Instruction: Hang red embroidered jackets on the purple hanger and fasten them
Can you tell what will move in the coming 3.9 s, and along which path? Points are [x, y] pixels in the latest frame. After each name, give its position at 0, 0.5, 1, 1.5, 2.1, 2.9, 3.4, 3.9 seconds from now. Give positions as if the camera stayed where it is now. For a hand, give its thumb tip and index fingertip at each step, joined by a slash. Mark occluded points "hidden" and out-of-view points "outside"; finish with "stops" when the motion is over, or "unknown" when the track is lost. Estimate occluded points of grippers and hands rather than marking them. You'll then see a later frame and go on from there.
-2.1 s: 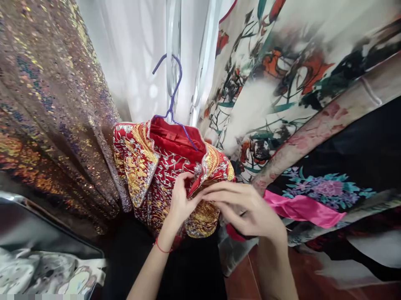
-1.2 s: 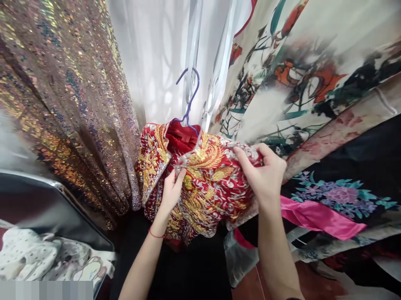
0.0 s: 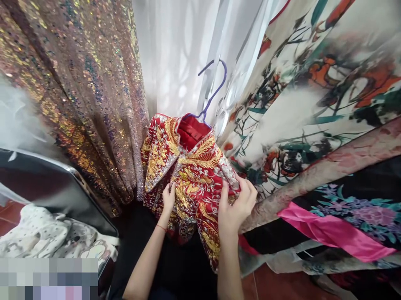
red and gold embroidered jacket: [188, 173] [197, 174] [194, 180] [185, 170] [195, 171] [193, 163] stops
left hand: [176, 182]/[176, 185] [156, 187]/[152, 188] [133, 206]/[135, 209] [191, 214]/[186, 220] [176, 201]/[174, 203] [174, 214]/[174, 209] [177, 213]/[176, 211] [177, 215]/[177, 212]
right hand: [227, 181]/[236, 174] [176, 163]/[181, 168] [167, 148]/[171, 154] [212, 142]/[211, 140] [188, 207]/[185, 207] [183, 216]/[183, 218] [180, 218]/[181, 218] [180, 218]/[184, 212]

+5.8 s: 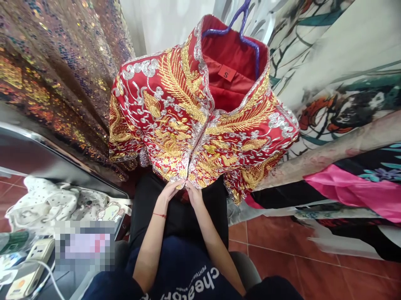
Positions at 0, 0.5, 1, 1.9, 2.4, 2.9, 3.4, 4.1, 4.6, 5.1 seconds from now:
left hand: [185, 181]/[185, 174] [185, 181]/[184, 175] [184, 179]/[179, 173] [181, 184]/[178, 181] [182, 182]/[179, 185] [184, 181]/[183, 181] [181, 180]/[180, 182] [181, 174]/[183, 173] [185, 170]/[184, 173] [184, 158]/[182, 158]
right hand: [187, 182]/[191, 173] [187, 180]/[191, 172] [185, 179]/[184, 180] [181, 182]/[183, 186] [181, 181]/[181, 189] [185, 178]/[185, 185] [191, 161]/[187, 166] [187, 163]/[185, 172] [201, 116]/[189, 124] [200, 106]/[188, 119]

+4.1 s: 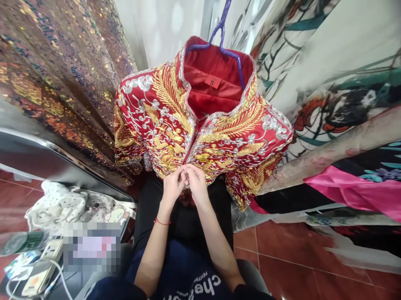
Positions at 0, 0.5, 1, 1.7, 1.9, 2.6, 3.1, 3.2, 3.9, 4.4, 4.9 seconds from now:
red and gold embroidered jacket: [199, 135] [196, 136] [194, 134] [191, 139] [189, 141] [187, 136] [186, 131] [186, 131] [191, 139] stops
left hand: [182, 178]/[184, 177] [185, 174]/[185, 177] [182, 162]/[181, 162] [176, 94]/[180, 90] [170, 91]/[176, 86] [137, 82]/[138, 91] [138, 76]/[126, 95] [134, 78]/[124, 99] [133, 101]/[125, 124] [134, 103]/[124, 126] [134, 104]/[130, 126]
right hand: [184, 166]/[183, 175] [192, 123]/[182, 130] [191, 114]/[182, 125] [227, 108]/[228, 98] [236, 97]/[229, 95] [254, 112]/[253, 115] [250, 100]/[254, 120] [252, 101]/[254, 120] [232, 130]/[229, 131] [192, 121]/[194, 129] [197, 133]/[196, 146]

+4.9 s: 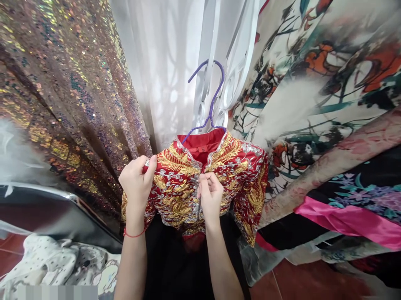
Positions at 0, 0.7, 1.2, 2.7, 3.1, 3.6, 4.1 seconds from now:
red and gold embroidered jacket: [195, 182] [204, 177] [202, 174] [202, 176] [207, 177] [203, 183] [209, 183]
left hand: [153, 157]/[147, 173] [190, 205]/[184, 208] [188, 210]/[186, 216] [177, 215]/[172, 225] [154, 218]/[153, 228] [163, 196]/[155, 185] [159, 173]/[155, 169]
right hand: [201, 176]/[202, 186] [195, 203]/[195, 215] [189, 210]/[194, 222] [187, 220]/[185, 226] [191, 218]/[191, 222] [231, 160]/[231, 154] [229, 149]/[230, 160]

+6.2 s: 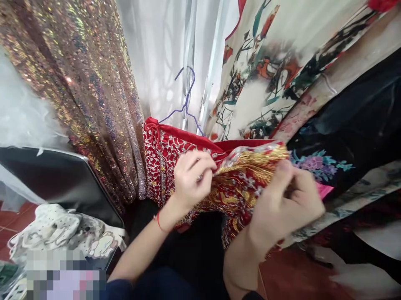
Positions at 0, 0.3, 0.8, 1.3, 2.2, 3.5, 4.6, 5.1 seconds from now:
red and gold embroidered jacket: [244, 187] [211, 209] [194, 251] [159, 234] [143, 248] [164, 242] [49, 155] [60, 168]
left hand: [206, 161]/[213, 169] [198, 236]/[198, 228] [175, 218]/[182, 208] [124, 218]/[128, 219] [96, 220]/[103, 199] [172, 172]/[187, 160] outside/[3, 140] outside/[9, 179]
right hand: [262, 259]/[255, 241] [229, 194]/[225, 195] [182, 232]/[176, 234] [210, 192]/[203, 180] [186, 226]/[185, 222] [183, 172]/[179, 158] [61, 162]/[31, 148] [78, 199]/[50, 195]

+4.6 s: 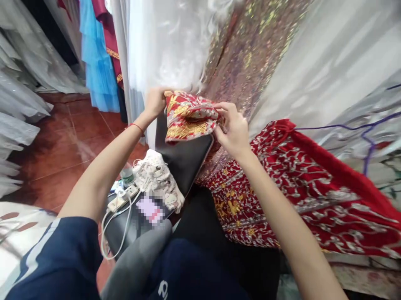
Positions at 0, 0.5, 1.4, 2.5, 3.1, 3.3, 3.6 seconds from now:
red and gold embroidered jacket: [190, 117] [184, 129] [175, 128] stops
red embroidered skirt: [294, 192] [294, 192] [291, 189] [299, 188] [297, 193] [301, 188] [306, 187]
left hand: [173, 98]/[175, 97] [152, 127]/[162, 123] [294, 122]/[293, 115] [295, 148]/[296, 145] [286, 152]/[300, 144] [283, 154]/[299, 143] [286, 152]/[304, 142]
right hand: [215, 128]/[210, 110] [190, 157]/[178, 145] [289, 170]/[286, 165] [307, 190]/[301, 190] [326, 213]/[320, 215] [307, 185]/[302, 184] [298, 163]/[291, 163]

